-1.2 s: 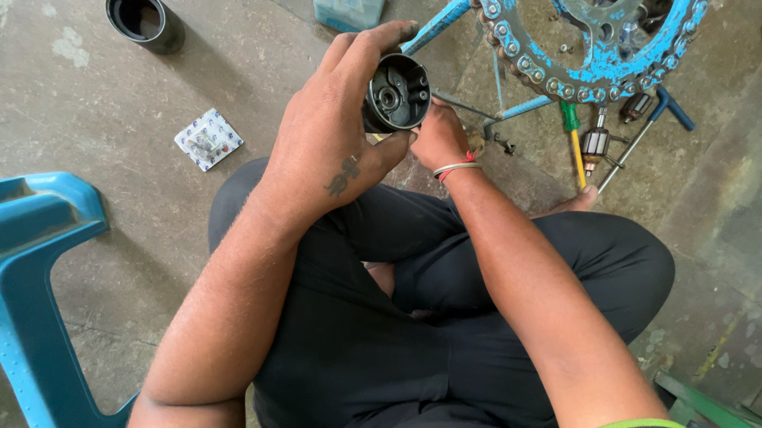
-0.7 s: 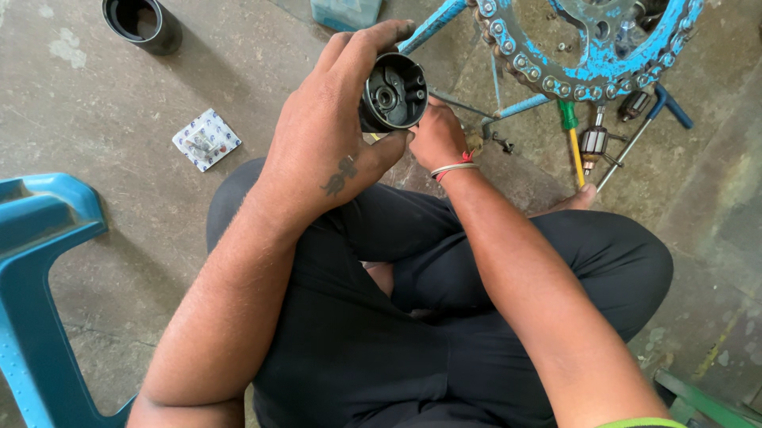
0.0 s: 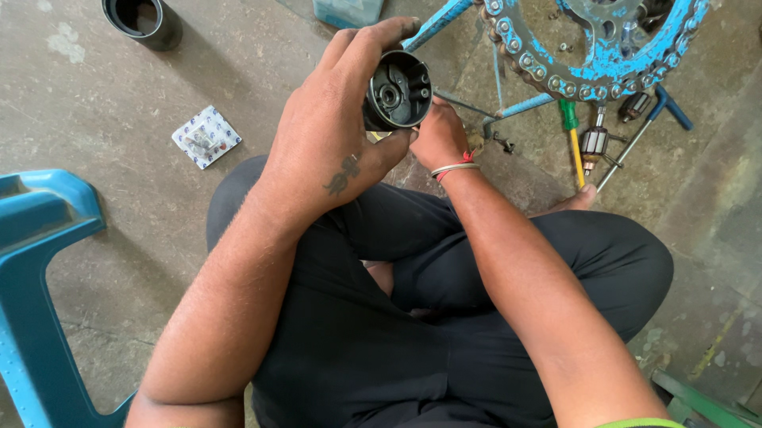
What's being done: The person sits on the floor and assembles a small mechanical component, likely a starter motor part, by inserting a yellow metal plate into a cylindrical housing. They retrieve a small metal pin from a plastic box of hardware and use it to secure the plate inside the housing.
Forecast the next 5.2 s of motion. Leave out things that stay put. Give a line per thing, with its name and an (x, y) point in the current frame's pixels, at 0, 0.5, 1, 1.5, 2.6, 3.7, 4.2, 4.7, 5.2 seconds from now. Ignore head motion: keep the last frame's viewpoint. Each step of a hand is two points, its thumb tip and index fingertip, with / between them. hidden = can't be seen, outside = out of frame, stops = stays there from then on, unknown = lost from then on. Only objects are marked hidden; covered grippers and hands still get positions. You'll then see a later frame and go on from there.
left hand: (411, 130)/(404, 34) (410, 129)/(402, 34) (407, 131)/(407, 26) (404, 135)/(406, 27) (403, 134)/(403, 32) (398, 143)/(400, 33) (407, 138)/(406, 39) (405, 141)/(403, 38) (403, 147)/(406, 37)
right hand: (407, 129)/(404, 106) (408, 131)/(404, 108) (380, 147)/(386, 128) (400, 127)/(400, 113) (388, 135)/(389, 116) (391, 125)/(393, 109) (409, 130)/(406, 112) (396, 123)/(400, 107) (399, 128)/(407, 105)

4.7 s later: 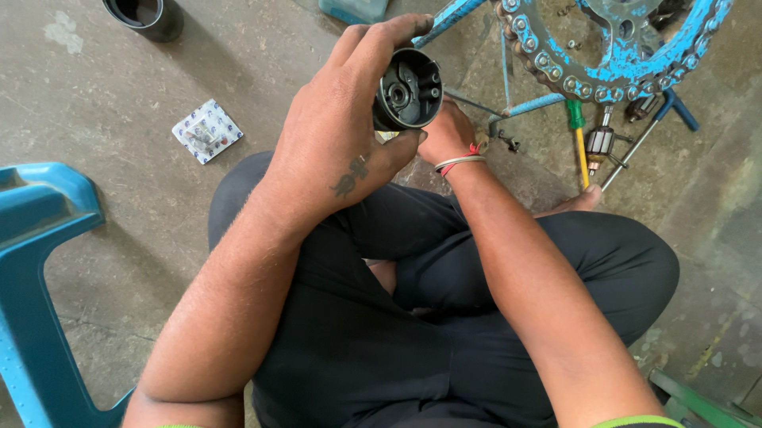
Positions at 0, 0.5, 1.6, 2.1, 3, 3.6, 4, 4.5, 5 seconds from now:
black cylindrical motor end housing: (407, 89) (407, 93) (407, 93) (404, 89) (362, 25) (313, 70) (292, 90) (300, 73) (300, 73)
small yellow plate: hidden hidden hidden hidden (381, 133) (381, 136) (386, 132) (393, 138) (429, 127)
left hand: (414, 136)/(417, 29) (411, 143)/(420, 28) (410, 141)/(421, 22) (406, 137)/(415, 19) (377, 75)/outside (285, 85)/(260, 43) (324, 57)/(295, 31) (130, 34)/(97, 8) (230, 135)/(178, 104)
right hand: (400, 117)/(405, 101) (403, 122)/(412, 99) (398, 121)/(407, 97) (395, 120)/(399, 103) (394, 145)/(378, 116) (390, 152)/(385, 109) (396, 154)/(388, 109) (400, 157)/(384, 126) (429, 126)/(421, 120)

